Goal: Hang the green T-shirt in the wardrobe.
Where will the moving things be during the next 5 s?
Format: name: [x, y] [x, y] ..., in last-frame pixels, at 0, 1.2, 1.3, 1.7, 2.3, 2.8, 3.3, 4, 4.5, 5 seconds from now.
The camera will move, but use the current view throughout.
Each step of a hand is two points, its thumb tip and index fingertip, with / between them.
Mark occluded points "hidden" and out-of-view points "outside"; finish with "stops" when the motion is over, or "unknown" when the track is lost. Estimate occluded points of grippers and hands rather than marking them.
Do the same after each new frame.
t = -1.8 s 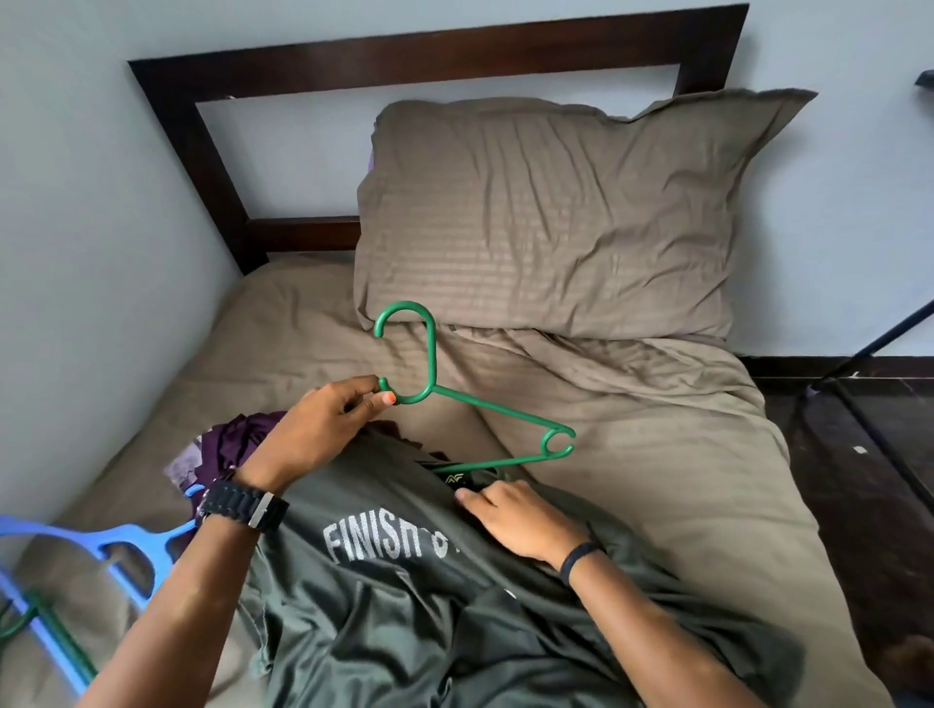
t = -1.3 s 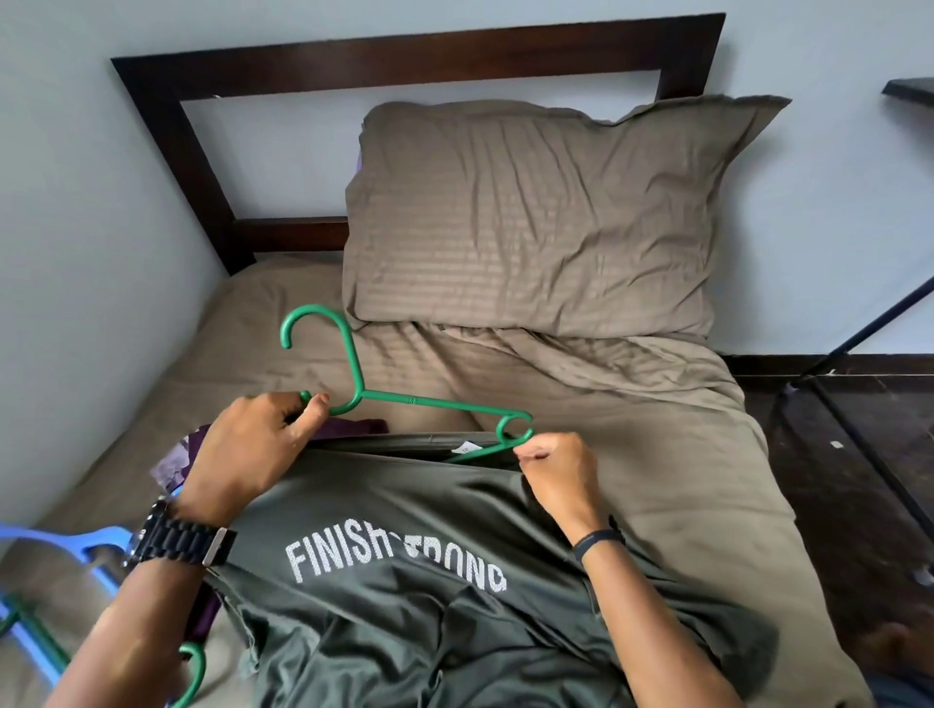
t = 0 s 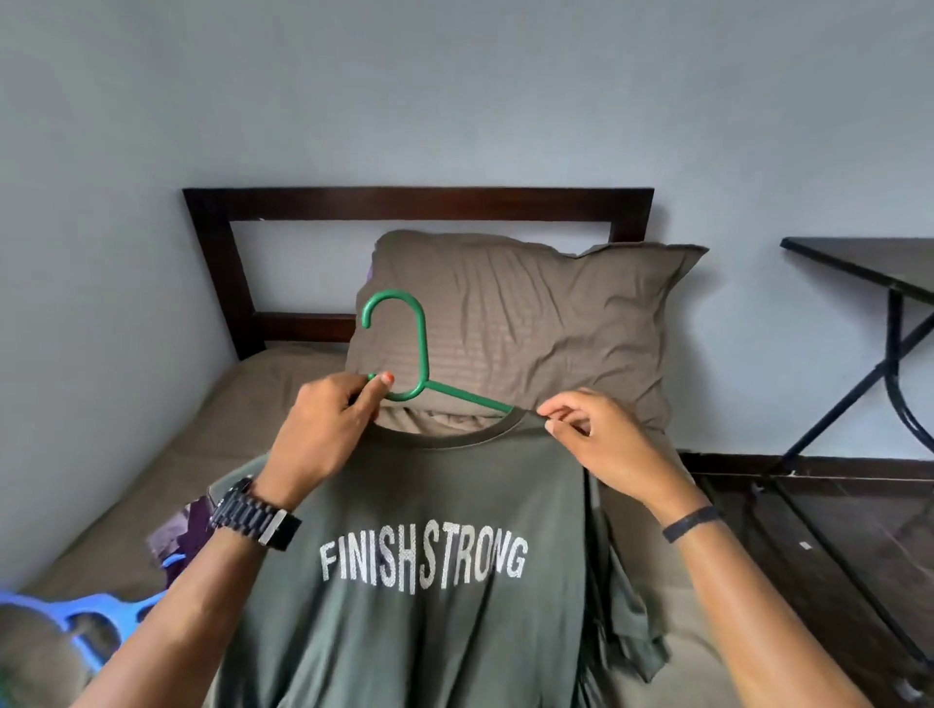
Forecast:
green T-shirt with FINISH STRONG print: [416, 591] [606, 275] [629, 263] [669, 185] outside hidden hidden hidden hidden hidden
green plastic hanger: [425, 384] outside outside outside hidden hidden hidden hidden hidden hidden
left hand: [386, 367]/[364, 414] outside outside outside unknown
right hand: [546, 425]/[534, 415] outside outside outside unknown

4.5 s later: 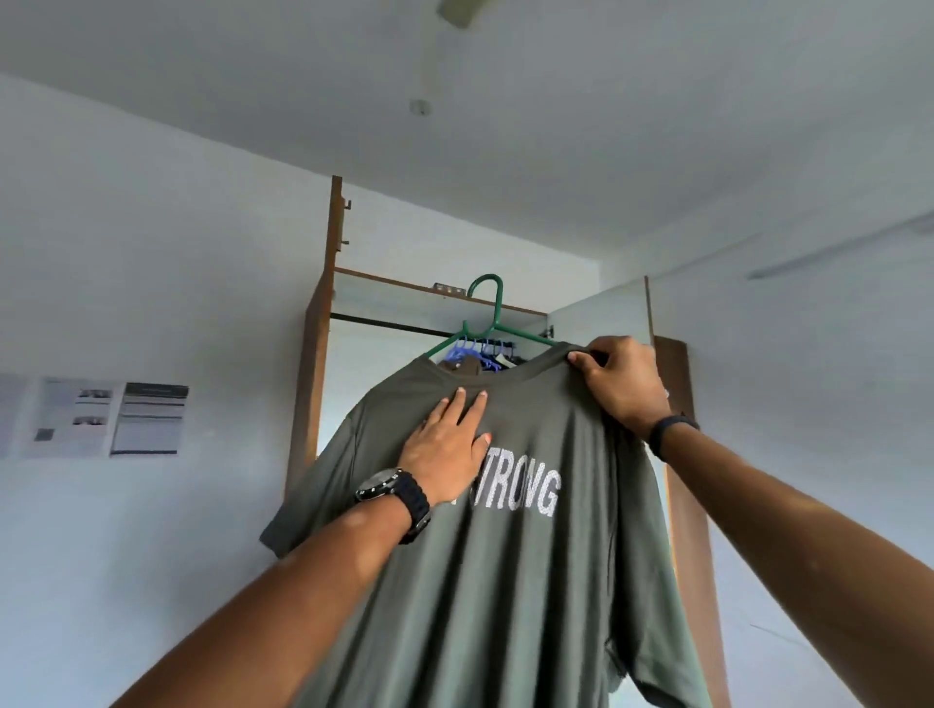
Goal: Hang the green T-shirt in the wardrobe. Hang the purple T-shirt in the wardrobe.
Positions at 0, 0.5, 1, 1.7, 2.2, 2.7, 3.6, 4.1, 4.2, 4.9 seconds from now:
green T-shirt with FINISH STRONG print: [489, 540] [516, 500] [484, 454] [460, 423] [454, 406] [449, 403] [453, 414] [473, 433] [473, 433] hidden
green plastic hanger: [493, 327] [503, 374] [487, 370] [467, 357] [455, 344] [450, 343] [453, 347] [453, 347] [453, 347] hidden
left hand: [487, 430]/[481, 385] [505, 440]/[497, 412] [481, 417]/[475, 405] [459, 390]/[453, 377] [450, 374]/[447, 363] [459, 379]/[451, 369] [457, 400]/[459, 394] [468, 444]/[470, 441] [466, 461]/[469, 456] outside
right hand: [573, 351]/[585, 373] [548, 387]/[553, 395] [515, 384]/[518, 391] [486, 371]/[489, 379] [471, 358]/[471, 357] [464, 357]/[465, 354] [461, 394]/[461, 393] [470, 445]/[468, 446] [469, 461]/[467, 461] outside

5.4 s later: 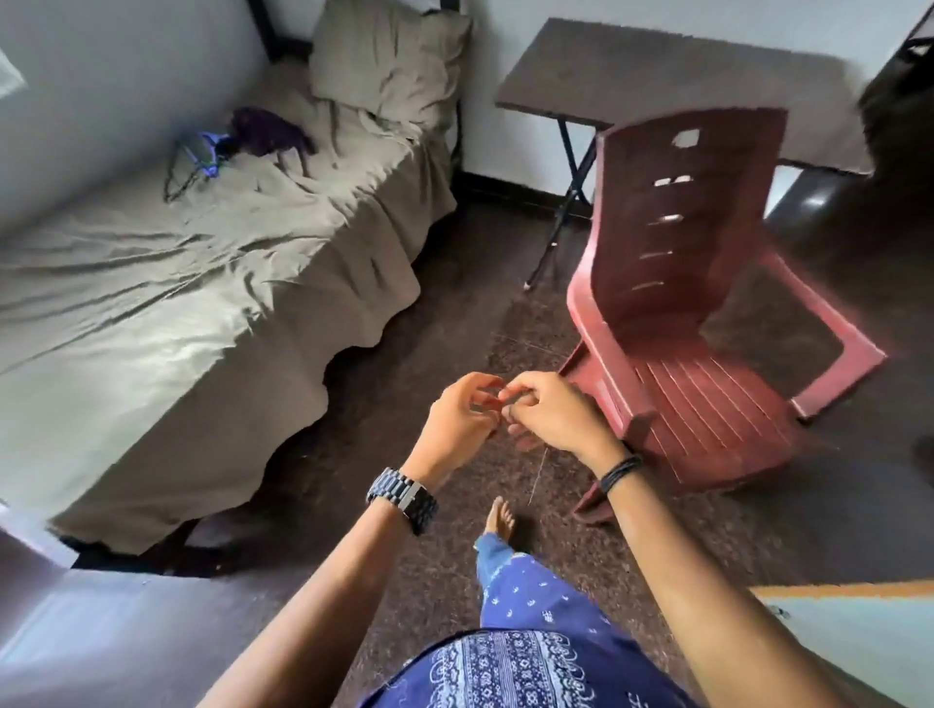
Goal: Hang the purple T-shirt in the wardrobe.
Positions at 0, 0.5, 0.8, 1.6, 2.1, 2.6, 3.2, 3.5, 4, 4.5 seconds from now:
purple T-shirt with tree print: [267, 131] [267, 131] [267, 131] [267, 131] [267, 131] [267, 131] [264, 129] [265, 138] [283, 149] [294, 153]
left hand: [493, 421]/[502, 389] [351, 225]/[344, 201] [322, 171]/[319, 151] [283, 75]/[282, 63] [285, 83]/[285, 73] [271, 144]/[273, 132] [260, 138]/[260, 133] [271, 162]/[272, 159] [254, 145]/[239, 127] [281, 146]/[282, 134]
right hand: [508, 412]/[500, 402] [367, 218]/[360, 214] [328, 166]/[323, 159] [291, 64]/[291, 60] [291, 80]/[290, 76] [289, 147]/[286, 142] [313, 146]/[309, 141] [289, 143]/[304, 151] [319, 147]/[326, 139] [302, 141]/[310, 134]

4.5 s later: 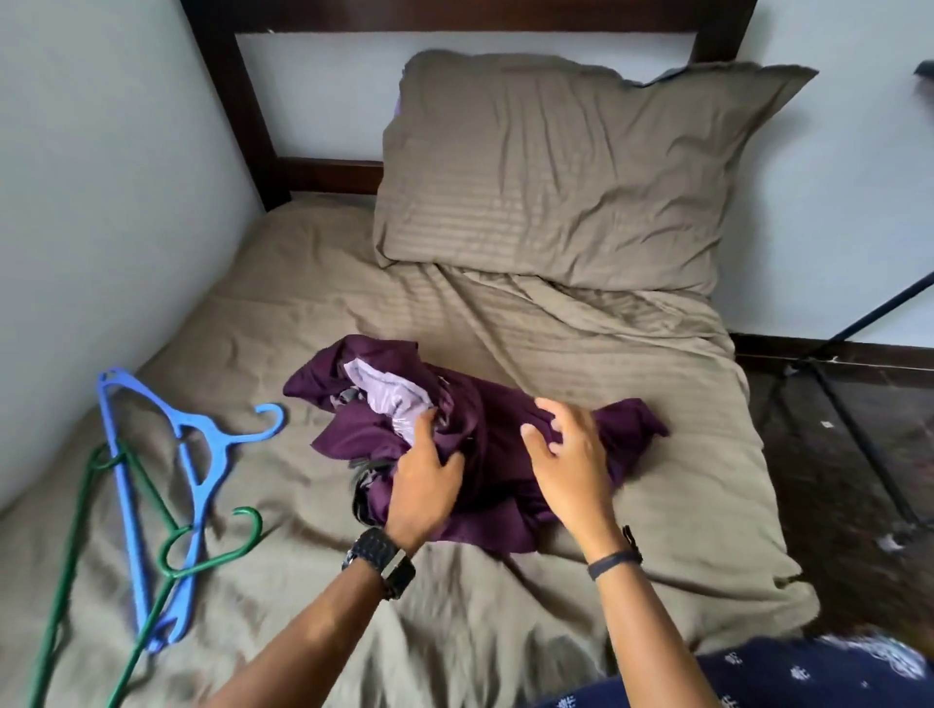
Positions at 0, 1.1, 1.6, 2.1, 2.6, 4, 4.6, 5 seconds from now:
purple T-shirt with tree print: [474, 445] [508, 464] [585, 422] [559, 456] [575, 427] [607, 381] [587, 385] [586, 388]
crumpled olive-green garment: [365, 489] [404, 510] [367, 393] [325, 411] stops
left hand: [457, 451]/[441, 406] [445, 508]/[394, 437] [285, 358]/[277, 332] [511, 456]/[490, 372] [515, 367]/[522, 372] [600, 305]/[609, 296] [657, 169]/[648, 155] [664, 225]/[680, 230]
right hand: [528, 428]/[540, 397] [591, 434]/[575, 416] [675, 399]/[672, 375] [616, 397]/[597, 386] [693, 380]/[714, 372] [880, 226]/[900, 241] [823, 147]/[792, 161] [827, 134]/[818, 122]

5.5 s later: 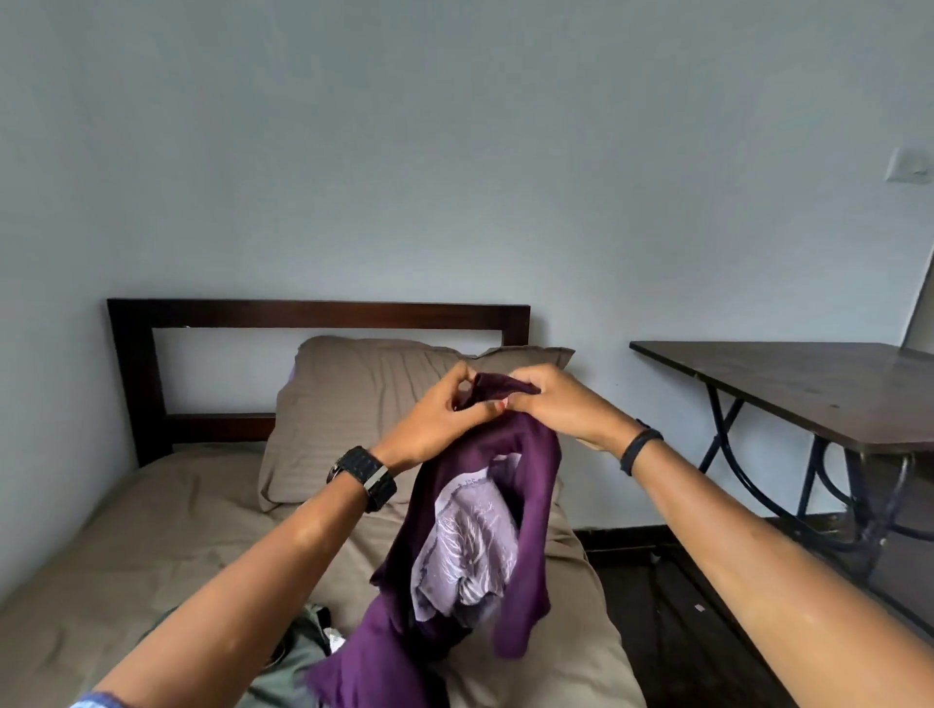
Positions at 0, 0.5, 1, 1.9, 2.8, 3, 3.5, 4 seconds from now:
purple T-shirt with tree print: [460, 547] [488, 452] [438, 372] [310, 297] outside outside stops
left hand: [498, 405]/[494, 391] [411, 394]/[413, 381] [309, 115]/[304, 134] outside [340, 589]/[331, 574] [347, 622]/[339, 606] outside outside
right hand: [499, 400]/[503, 406] [581, 250]/[592, 261] [583, 149]/[584, 139] outside [468, 566]/[478, 553] [459, 638]/[468, 611] outside outside

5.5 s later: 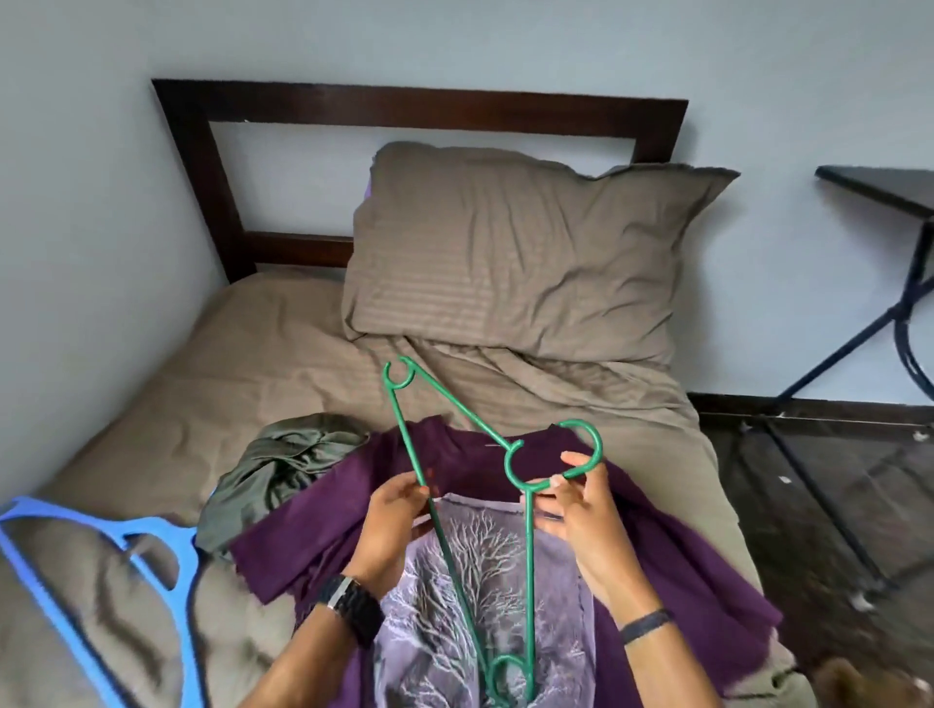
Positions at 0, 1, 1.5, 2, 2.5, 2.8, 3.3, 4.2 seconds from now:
green plastic hanger: [525, 489] [588, 417] [578, 413] [595, 402] [509, 397] [488, 379] [464, 376] [477, 379]
left hand: [424, 492]/[435, 480] [436, 445]/[433, 439] [444, 437]/[450, 413] [434, 433]/[442, 405] [456, 399]/[456, 384] [445, 397]/[442, 402] [440, 382]/[453, 375] [455, 383]/[463, 380]
right hand: [555, 478]/[555, 459] [581, 404]/[590, 408] [569, 395]/[577, 399] [588, 379]/[587, 391] [500, 373]/[500, 387] [515, 366]/[519, 360] [505, 462]/[508, 485] [580, 425]/[558, 413]

